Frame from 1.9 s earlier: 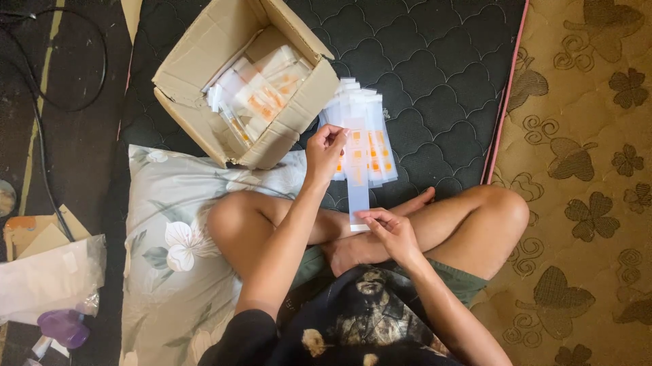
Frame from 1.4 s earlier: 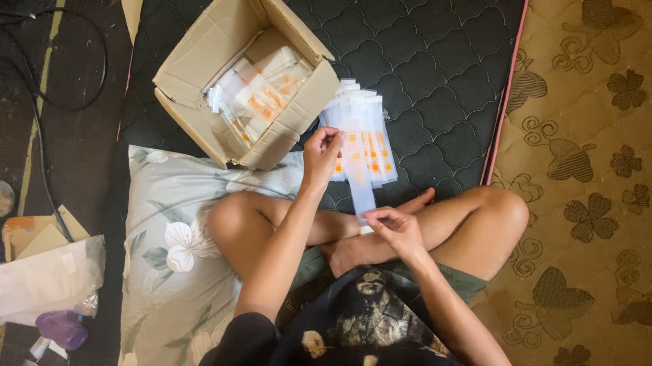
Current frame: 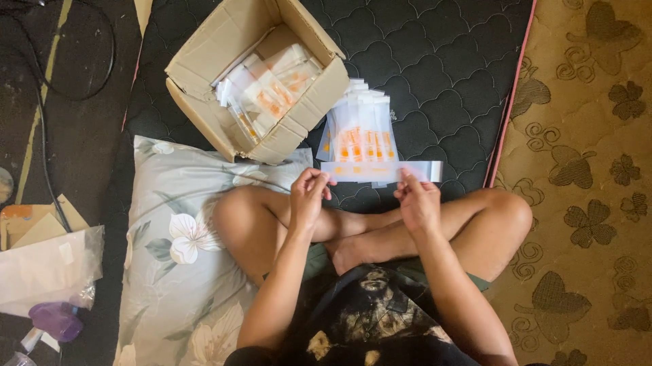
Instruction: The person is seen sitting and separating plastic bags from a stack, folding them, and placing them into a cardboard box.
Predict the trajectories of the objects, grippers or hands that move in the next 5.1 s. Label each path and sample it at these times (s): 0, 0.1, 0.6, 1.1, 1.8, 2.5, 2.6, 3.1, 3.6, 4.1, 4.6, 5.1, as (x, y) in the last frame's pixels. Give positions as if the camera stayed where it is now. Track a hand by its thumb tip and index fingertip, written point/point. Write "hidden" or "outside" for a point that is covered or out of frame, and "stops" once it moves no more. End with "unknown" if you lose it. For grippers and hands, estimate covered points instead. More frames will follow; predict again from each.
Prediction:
translucent plastic bag with orange print: (381, 172) (376, 171) (378, 172) (378, 172) (382, 172) (381, 186) (378, 196) (371, 180) (366, 177) (367, 177) (366, 177) (382, 167)
left hand: (327, 174)/(329, 178) (322, 174)/(324, 177) (322, 173)/(324, 172) (321, 170)/(324, 170) (324, 172)/(328, 172) (367, 184)/(369, 175) (369, 180)/(368, 177) (358, 142)/(359, 145) (361, 135)/(362, 136) (363, 135)/(363, 135) (361, 135)/(361, 134) (340, 150)/(339, 149)
right hand: (404, 173)/(403, 172) (411, 173)/(412, 171) (415, 175)/(416, 172) (416, 174)/(416, 171) (419, 171)/(422, 170) (376, 183)/(389, 159) (372, 185)/(386, 158) (372, 203)/(380, 180) (365, 226)/(365, 219) (365, 224)/(365, 218) (366, 225)/(365, 217) (428, 188)/(427, 187)

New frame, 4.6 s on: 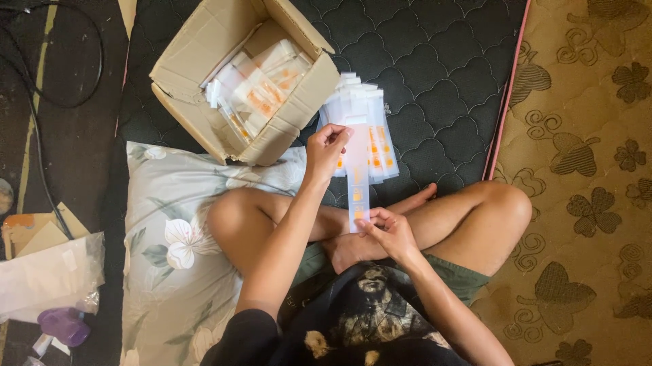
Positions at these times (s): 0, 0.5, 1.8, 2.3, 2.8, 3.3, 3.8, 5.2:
translucent plastic bag with orange print: (358, 175) (374, 164) (361, 173) (381, 183) (356, 169) (359, 168) (361, 167) (372, 197)
left hand: (350, 132)/(351, 131) (330, 149)/(329, 148) (335, 135)/(334, 125) (347, 183)/(346, 183) (313, 173)/(308, 175) (314, 172)/(311, 174) (317, 170)/(313, 171) (364, 173)/(364, 173)
right hand: (359, 223)/(358, 216) (422, 183)/(421, 183) (364, 225)/(374, 202) (359, 183)/(359, 191) (400, 168)/(404, 167) (409, 168)/(412, 168) (412, 166)/(414, 166) (374, 179)/(385, 150)

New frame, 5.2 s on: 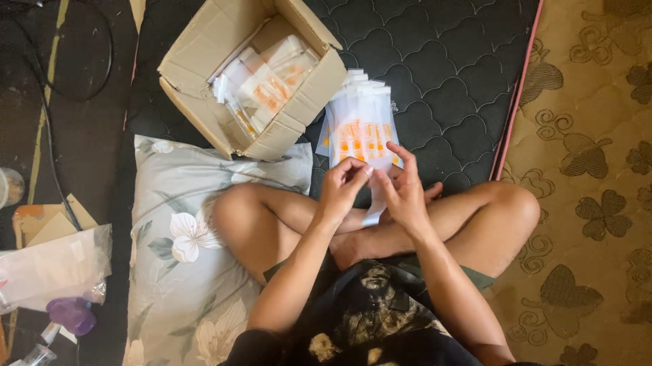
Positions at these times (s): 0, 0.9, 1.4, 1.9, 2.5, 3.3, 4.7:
translucent plastic bag with orange print: (378, 193) (372, 170) (370, 170) (368, 171) (377, 184) (376, 216) (352, 166)
left hand: (370, 169)/(371, 169) (359, 124)/(361, 123) (359, 123)/(360, 123) (356, 124)/(357, 123) (364, 169)/(362, 169) (371, 167)/(371, 173) (347, 129)/(348, 129)
right hand: (380, 175)/(393, 146) (376, 213)/(378, 187) (377, 213)/(379, 187) (368, 210)/(360, 205) (384, 194)/(380, 191) (387, 210)/(374, 210) (360, 209)/(350, 208)

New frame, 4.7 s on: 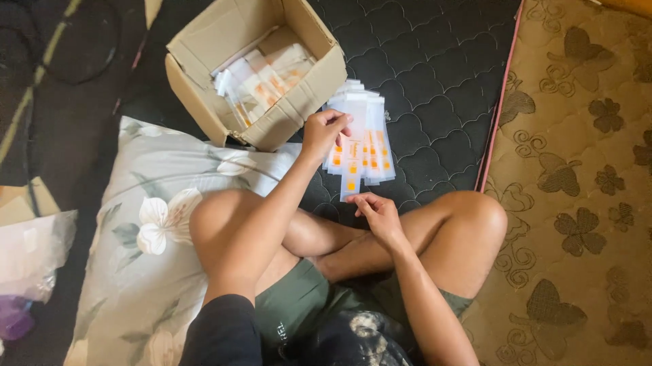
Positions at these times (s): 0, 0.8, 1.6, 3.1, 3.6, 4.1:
translucent plastic bag with orange print: (352, 155) (342, 139) hidden hidden hidden hidden
translucent plastic bag with orange print: hidden hidden (250, 101) (334, 138) (349, 146) (355, 136)
left hand: (350, 117)/(350, 120) (343, 130)/(332, 105) (232, 96)/(239, 106) (328, 134)/(328, 128) (307, 133)/(308, 133) (306, 132)/(307, 133)
right hand: (357, 199)/(347, 198) (337, 181)/(350, 175) (245, 80)/(243, 78) (339, 146)/(341, 147) (387, 156)/(386, 151) (396, 138)/(396, 137)

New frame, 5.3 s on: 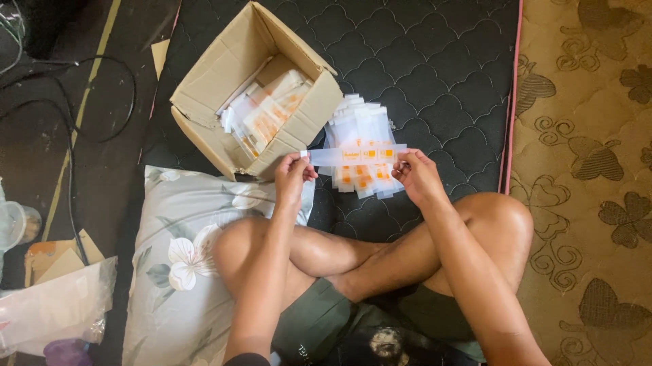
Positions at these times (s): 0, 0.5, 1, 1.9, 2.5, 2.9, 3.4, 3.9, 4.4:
translucent plastic bag with orange print: (354, 156) (357, 156) (380, 168) (347, 180) (345, 179) (345, 179) (344, 179) (336, 147) (390, 163)
left hand: (306, 159)/(307, 155) (311, 161)/(312, 158) (344, 203)/(345, 199) (340, 137)/(342, 134) (336, 136)/(336, 133) (333, 137)/(335, 135) (335, 136)/(336, 135) (291, 134)/(290, 131) (364, 167)/(362, 164)
right hand: (400, 157)/(401, 154) (402, 154)/(404, 150) (404, 143)/(404, 143) (349, 191)/(356, 188) (345, 208)/(344, 201) (347, 209)/(345, 201) (344, 209)/(344, 201) (369, 163)/(370, 157) (372, 163)/(376, 168)

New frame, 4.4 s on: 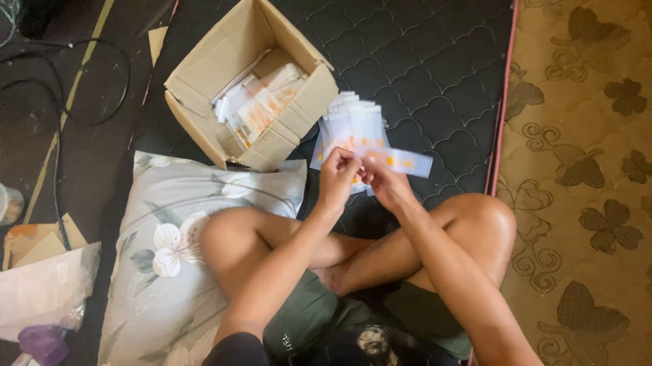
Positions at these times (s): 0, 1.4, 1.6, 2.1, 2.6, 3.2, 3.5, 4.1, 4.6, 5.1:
translucent plastic bag with orange print: (385, 159) (354, 149) (356, 148) (359, 149) (359, 150) (371, 159) (351, 173) (336, 175) stops
left hand: (359, 161)/(357, 158) (306, 146)/(307, 144) (310, 146)/(311, 144) (308, 147)/(311, 144) (308, 148)/(311, 144) (338, 171)/(341, 167) (342, 165)/(344, 164) (325, 152)/(327, 149) stops
right hand: (367, 159)/(371, 164) (379, 148)/(384, 151) (381, 148)/(386, 151) (384, 149)/(389, 152) (385, 150)/(390, 151) (375, 150)/(375, 150) (352, 169)/(354, 166) (338, 217)/(338, 211) (338, 223)/(337, 216) (335, 222)/(336, 216)

